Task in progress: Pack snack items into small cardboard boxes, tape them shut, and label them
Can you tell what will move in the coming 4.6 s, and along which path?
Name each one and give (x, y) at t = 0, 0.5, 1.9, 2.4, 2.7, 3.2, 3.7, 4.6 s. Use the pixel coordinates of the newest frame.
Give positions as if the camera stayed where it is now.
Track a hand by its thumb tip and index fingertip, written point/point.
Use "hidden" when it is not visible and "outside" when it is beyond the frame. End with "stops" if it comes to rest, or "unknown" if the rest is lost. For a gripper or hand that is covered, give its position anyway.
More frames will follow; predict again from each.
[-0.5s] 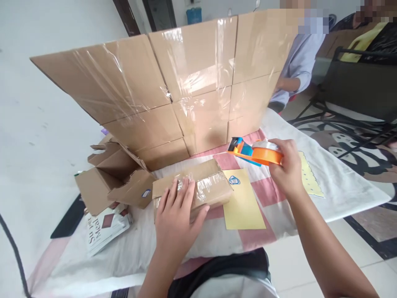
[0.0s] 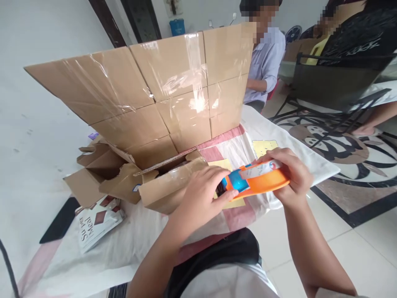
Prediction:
long brown cardboard box: (172, 182) (172, 182) (172, 182) (172, 182) (172, 182) (179, 178) (180, 179) (175, 181)
orange and blue tape dispenser: (254, 179) (240, 176) (247, 172) (223, 149) stops
piece of clear tape: hidden hidden (225, 190) (218, 193) (215, 190) (191, 156) (178, 168) (157, 179)
left hand: (232, 191)/(233, 174) (229, 194)/(229, 187) (231, 194)/(230, 200) (223, 190)/(224, 198) (216, 193)/(220, 197) (187, 192)/(171, 172) (183, 189)/(167, 170) (187, 188)/(192, 172)
right hand: (265, 171)/(267, 156) (260, 182)/(261, 182) (256, 156)/(255, 166) (224, 148)/(231, 151) (214, 191)/(215, 190) (190, 159)/(198, 163) (177, 163)/(181, 168) (243, 173)/(244, 176)

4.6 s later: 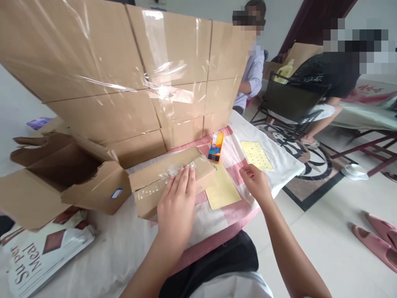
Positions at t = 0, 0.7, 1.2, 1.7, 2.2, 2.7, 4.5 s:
long brown cardboard box: (171, 180) (142, 189) (142, 189) (142, 189) (142, 189) (142, 189) (146, 183)
small blue and white label sticker: hidden hidden hidden hidden (209, 170) (215, 169) (186, 161)
left hand: (190, 187)/(194, 170) (225, 201)/(224, 188) (217, 186)/(212, 174) (217, 189)/(212, 182) (217, 189)/(212, 178) (218, 188)/(213, 178) (186, 192)/(184, 161)
right hand: (241, 170)/(240, 173) (217, 168)/(212, 171) (212, 166)/(213, 170) (208, 171)/(212, 173) (213, 170)/(213, 174) (219, 169)/(218, 170) (194, 168)/(185, 163)

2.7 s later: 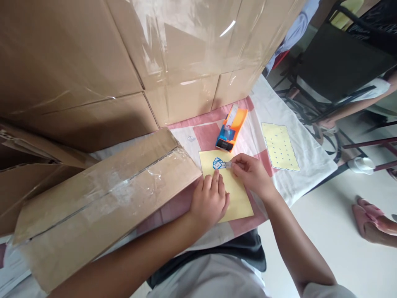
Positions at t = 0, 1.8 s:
long brown cardboard box: (105, 203) (121, 192)
small blue and white label sticker: (226, 165) (188, 155)
left hand: (227, 191)/(221, 176) (184, 209)/(183, 174)
right hand: (232, 166)/(231, 167) (198, 167)/(185, 160)

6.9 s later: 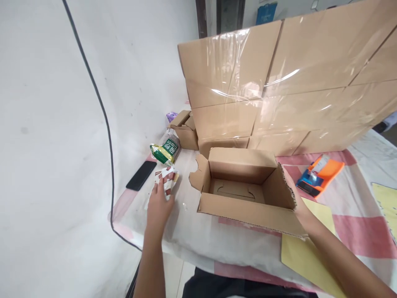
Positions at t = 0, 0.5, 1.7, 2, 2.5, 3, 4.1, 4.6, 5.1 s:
orange and blue tape dispenser: (320, 175) (320, 175) (320, 175) (320, 175) (320, 175) (320, 175) outside outside (391, 192)
brown cardboard box with notched flaps: (243, 190) (246, 204) (249, 199) (244, 185) (248, 189) (244, 189) (241, 200) stops
white Super Meal snack pouches: (165, 180) (235, 174) (246, 187) (245, 180) hidden hidden hidden hidden hidden
piece of clear tape: hidden hidden hidden hidden hidden hidden (365, 227) (368, 237) (345, 240)
left hand: (171, 194)/(162, 177) (202, 193)/(213, 175) unknown
right hand: (269, 210)/(282, 167) (269, 216)/(276, 171) (269, 220)/(275, 182) (283, 220)/(274, 185) (295, 215)/(281, 182) (301, 212)/(293, 182) outside outside outside/(374, 182)

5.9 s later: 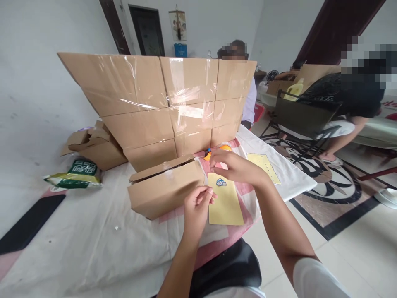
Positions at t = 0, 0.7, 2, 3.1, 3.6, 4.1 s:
brown cardboard box with notched flaps: (166, 187) (166, 187) (165, 178) (168, 177) stops
piece of clear tape: (210, 190) (183, 186) (165, 174) (168, 175) stops
left hand: (213, 187)/(214, 191) (183, 188)/(187, 188) (172, 190)/(165, 177) stops
right hand: (212, 171)/(213, 176) (183, 182)/(187, 189) (174, 181)/(166, 169) (177, 192)/(174, 178) (181, 188)/(175, 168) (184, 187)/(178, 172)

